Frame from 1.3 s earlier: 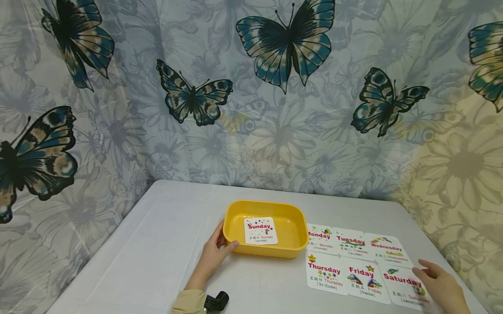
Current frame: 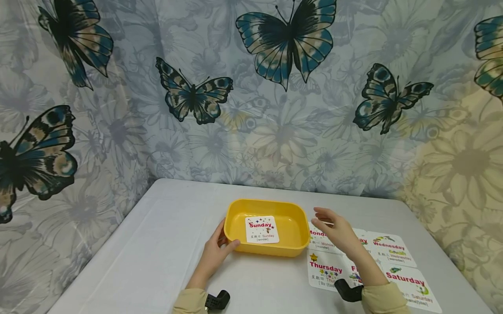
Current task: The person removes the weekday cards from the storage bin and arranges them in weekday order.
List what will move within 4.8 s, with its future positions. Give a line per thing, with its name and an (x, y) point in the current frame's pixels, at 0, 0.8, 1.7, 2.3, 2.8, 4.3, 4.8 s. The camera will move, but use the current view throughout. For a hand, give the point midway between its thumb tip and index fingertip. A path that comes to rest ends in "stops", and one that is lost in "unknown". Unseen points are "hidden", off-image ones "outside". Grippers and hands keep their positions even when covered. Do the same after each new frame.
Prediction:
white Sunday card: (262, 229) (262, 229) (262, 229) (261, 230) (260, 231) (290, 231) (318, 263)
right hand: (321, 214) (279, 216) (275, 224) (274, 229) (274, 231) (310, 224) (338, 254)

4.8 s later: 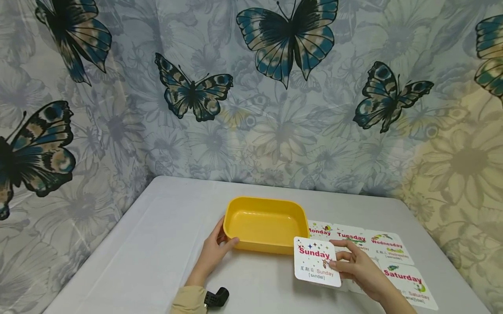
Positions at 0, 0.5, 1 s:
white Sunday card: (317, 261) (329, 298) (332, 308)
right hand: (337, 252) (351, 289) (354, 304)

